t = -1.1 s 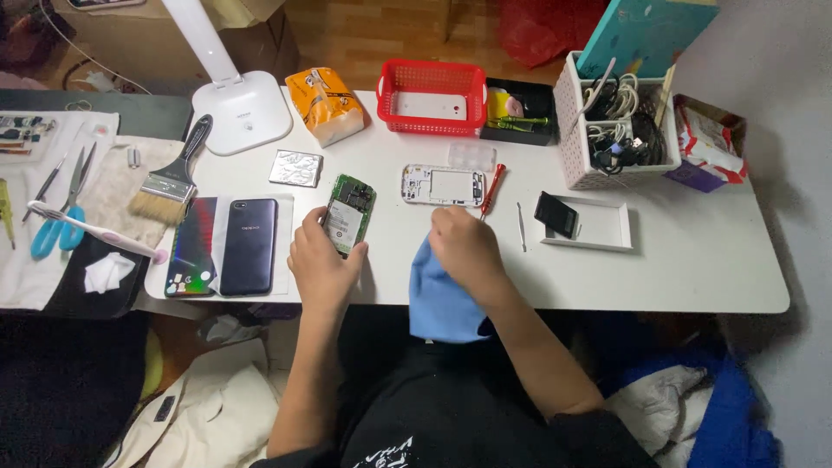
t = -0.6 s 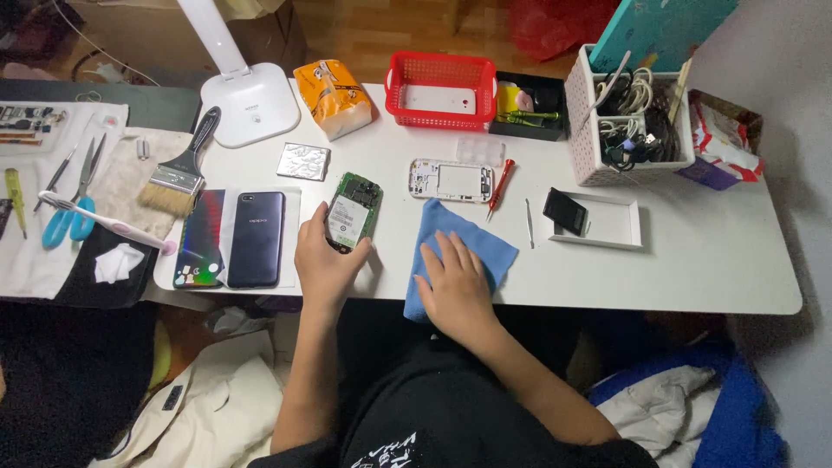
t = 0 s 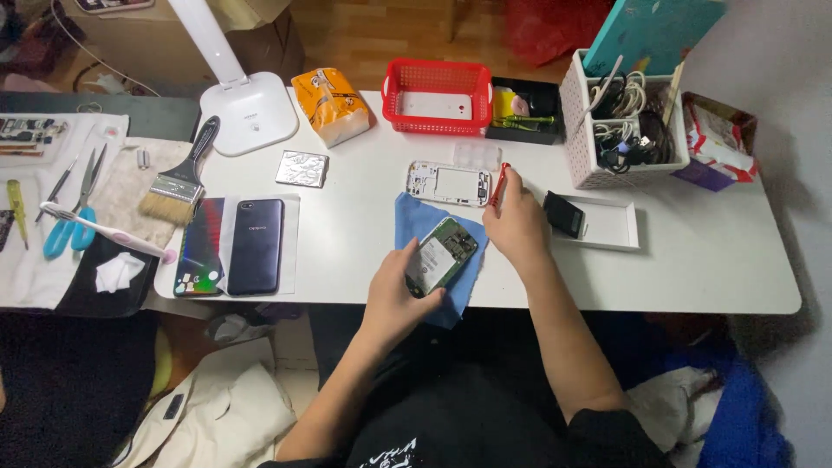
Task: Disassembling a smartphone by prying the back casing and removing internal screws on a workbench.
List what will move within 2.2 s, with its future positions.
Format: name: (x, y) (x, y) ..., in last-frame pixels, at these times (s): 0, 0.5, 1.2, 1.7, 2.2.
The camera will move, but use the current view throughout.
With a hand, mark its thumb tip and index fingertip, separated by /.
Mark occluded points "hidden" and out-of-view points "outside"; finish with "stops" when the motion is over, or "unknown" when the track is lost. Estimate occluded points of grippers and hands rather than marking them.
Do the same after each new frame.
opened smartphone with green circuit board: (439, 256) (440, 249) (445, 245) (443, 238) (433, 233)
red precision screwdriver: (499, 190) (505, 188) (514, 242) (511, 258) (500, 253)
left hand: (441, 292)/(413, 238) (438, 283)/(421, 231) (447, 277)/(424, 224) (436, 264)/(414, 223) (428, 261)/(388, 211)
right hand: (492, 208)/(508, 171) (501, 197)/(513, 176) (498, 231)/(489, 232) (509, 253)/(496, 248) (504, 251)/(491, 244)

